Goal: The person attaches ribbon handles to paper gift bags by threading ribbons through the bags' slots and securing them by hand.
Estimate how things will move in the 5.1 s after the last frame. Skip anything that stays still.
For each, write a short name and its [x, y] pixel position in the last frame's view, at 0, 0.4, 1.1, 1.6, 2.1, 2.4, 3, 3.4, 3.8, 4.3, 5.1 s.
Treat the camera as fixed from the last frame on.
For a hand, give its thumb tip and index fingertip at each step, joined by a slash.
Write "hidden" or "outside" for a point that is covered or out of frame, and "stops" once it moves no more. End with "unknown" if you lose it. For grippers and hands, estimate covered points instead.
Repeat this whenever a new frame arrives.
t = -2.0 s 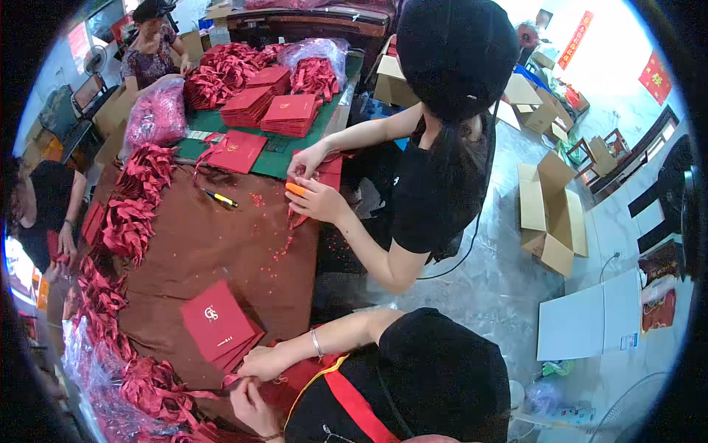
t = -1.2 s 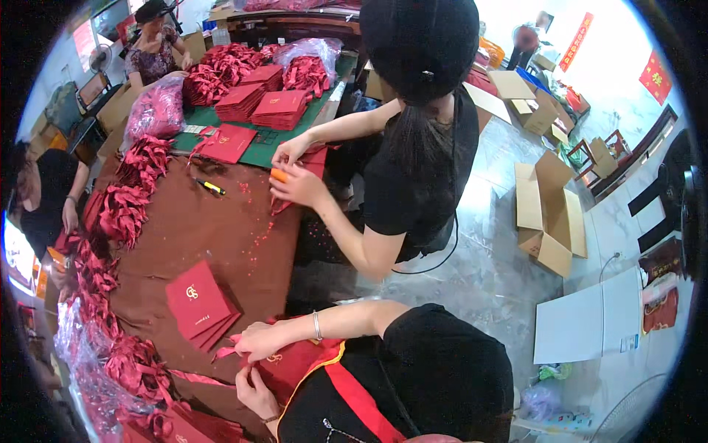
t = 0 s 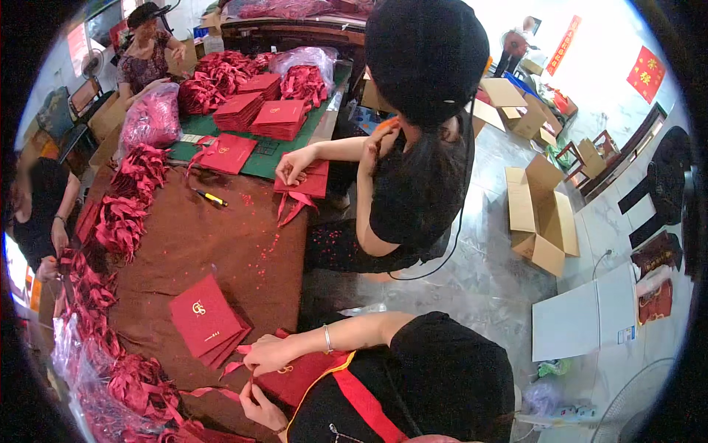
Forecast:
red paper gift bag with gold logo: [293, 374] [285, 386] [279, 368] [282, 367] stops
red satin ribbon: [212, 391] [206, 393] [213, 394] [219, 390] [214, 388] [215, 384] [215, 386] [218, 392] [210, 390] [223, 380] [213, 384]
left hand: [253, 387]/[249, 384] [247, 392]/[245, 389] [255, 387]/[251, 386] [256, 377]/[254, 378] stops
right hand: [259, 376]/[258, 370] [252, 385]/[253, 384] [251, 361]/[251, 364] [255, 362]/[253, 363] [261, 367]/[255, 368] [260, 365]/[255, 367] [257, 363]/[255, 364] [266, 364]/[259, 362] [257, 364]/[249, 362] stops

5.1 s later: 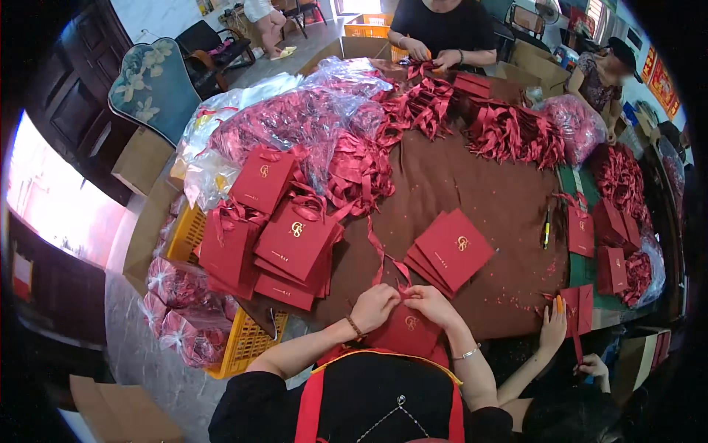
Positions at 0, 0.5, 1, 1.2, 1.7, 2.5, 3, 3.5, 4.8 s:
red paper gift bag with gold logo: [407, 328] [409, 331] [408, 326] [407, 329] [402, 320] [402, 329] [403, 331] [401, 328] [386, 331]
red satin ribbon: [379, 257] [378, 259] [381, 255] [377, 260] [364, 252] [374, 264] [376, 264] [375, 263] [370, 258]
left hand: [397, 301]/[395, 299] [398, 308]/[396, 303] [399, 302]/[396, 299] [397, 307]/[394, 304] [373, 296]/[371, 294] [388, 303]/[389, 300] stops
right hand: [406, 303]/[402, 295] [405, 305]/[401, 301] [406, 301]/[403, 296] [406, 308]/[404, 303] [399, 298]/[394, 291] [401, 306]/[396, 299] [400, 308]/[395, 302] [399, 307]/[394, 298] [383, 313]/[394, 303]

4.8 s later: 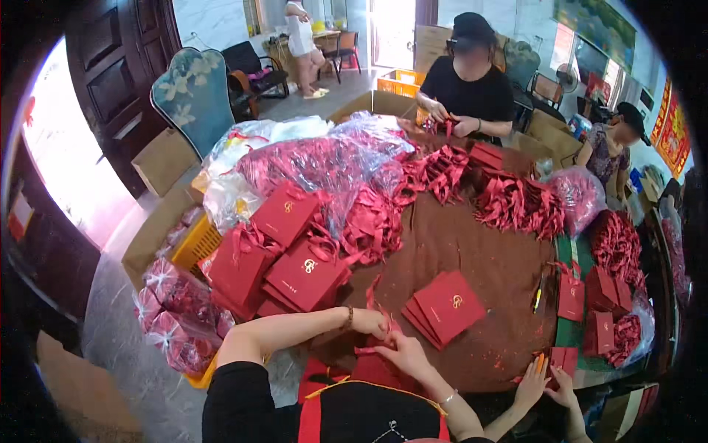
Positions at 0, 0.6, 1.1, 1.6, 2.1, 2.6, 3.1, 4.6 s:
red paper gift bag with gold logo: [376, 365] [376, 369] [378, 365] [386, 367] [387, 367] [388, 369] [385, 366] [393, 379]
red satin ribbon: [372, 299] [371, 302] [357, 299] [355, 287] [370, 336] [368, 340] [364, 337] [360, 347]
left hand: [381, 341]/[378, 340] [376, 345]/[375, 345] [389, 322]/[385, 325] [381, 300]/[381, 299] [362, 305]/[364, 292] [368, 313]/[379, 300] [378, 298]/[374, 293] [401, 357]/[413, 344]
right hand: [376, 349]/[387, 342] [373, 352]/[379, 340] [377, 349]/[384, 338] [403, 356]/[408, 344] [408, 361]/[416, 345] [417, 364]/[425, 357] [414, 356]/[412, 357] [405, 365]/[410, 357]

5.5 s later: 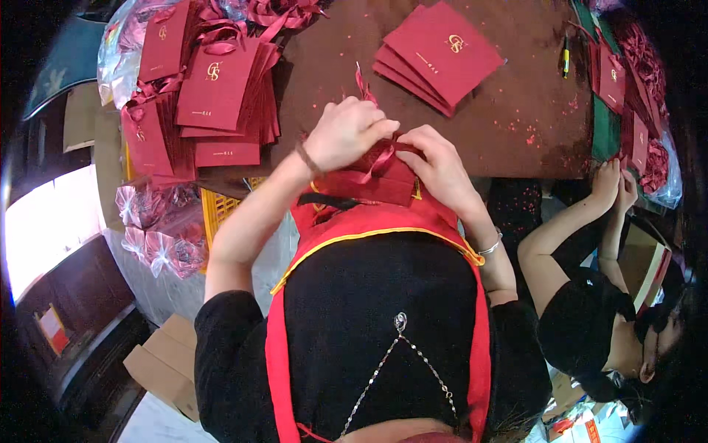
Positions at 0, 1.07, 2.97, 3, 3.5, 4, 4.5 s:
red paper gift bag with gold logo: [376, 177] [367, 167] [289, 124] [259, 112] [215, 88] [211, 82] [211, 82]
red satin ribbon: [371, 169] [357, 162] [328, 85] [296, 53] [225, 41] [213, 45] [213, 45]
red paper gift bag with gold logo: [445, 52] [445, 52] [445, 52] [445, 52] [445, 52] [459, 62] [459, 69]
left hand: [394, 135]/[380, 134] [369, 112]/[361, 92] [274, 143]/[277, 67] [251, 136]/[252, 63] [264, 67]/[246, 48] [419, 68]/[406, 47] [311, 6]/outside
right hand: [403, 154]/[403, 142] [399, 154]/[400, 142] [380, 110]/[369, 105] [383, 108]/[371, 104] [486, 99]/[482, 97] [477, 79]/[503, 65] [494, 77]/[523, 56]

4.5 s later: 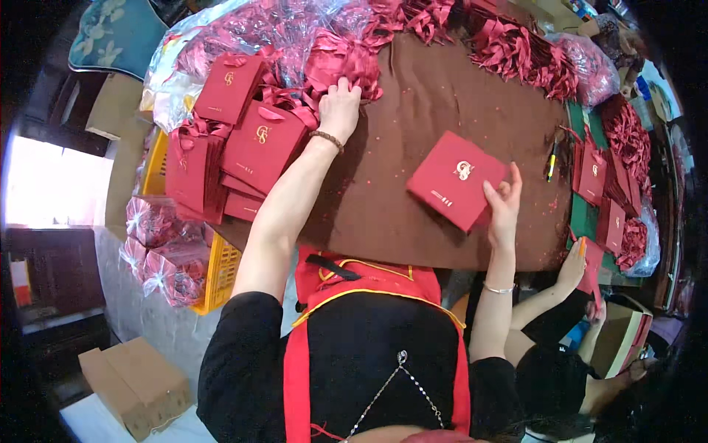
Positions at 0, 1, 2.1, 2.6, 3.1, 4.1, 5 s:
red paper gift bag with gold logo: [459, 177] [393, 246] [400, 251] [401, 252] [401, 253] [401, 256] [395, 257]
red satin ribbon: hidden [354, 146] [339, 178] [339, 175] [344, 173] [346, 175] [349, 171]
left hand: [352, 100]/[355, 93] [359, 207]/[361, 202] [379, 222]/[376, 215] [384, 223]/[383, 220] [392, 222]/[388, 222] stops
right hand: [486, 186]/[513, 166] [403, 232]/[413, 217] [407, 220]/[404, 218] [405, 224]/[403, 219] [405, 228]/[400, 218] [406, 230]/[402, 222] [401, 233]/[405, 221]

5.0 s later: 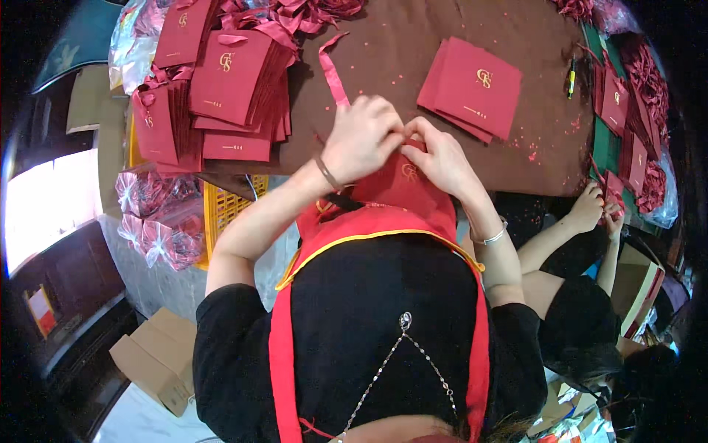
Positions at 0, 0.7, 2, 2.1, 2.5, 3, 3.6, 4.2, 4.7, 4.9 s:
red paper gift bag with gold logo: [400, 177] [394, 180] [402, 171] [403, 172] [400, 170] [399, 170] [397, 171] [396, 172] [380, 175] [381, 176]
red satin ribbon: [335, 83] [395, 118] [388, 144] [406, 123] [393, 113] [391, 112] [391, 115] [385, 112] [397, 174] [398, 173]
left hand: [393, 135]/[394, 134] [399, 94]/[398, 95] [370, 117]/[370, 110] [394, 139]/[397, 132] [410, 148]/[408, 146] [413, 149]/[410, 149] [416, 153]/[416, 153] [409, 153]/[410, 143] [404, 148]/[398, 147] [409, 140]/[399, 140]
right hand: [405, 148]/[409, 134] [394, 158]/[398, 144] [443, 163]/[451, 151] [445, 162]/[449, 153] [429, 154]/[428, 151] [428, 158]/[429, 148] [429, 163]/[431, 154] [421, 165]/[424, 151] [413, 162]/[416, 154] [414, 162]/[417, 153]

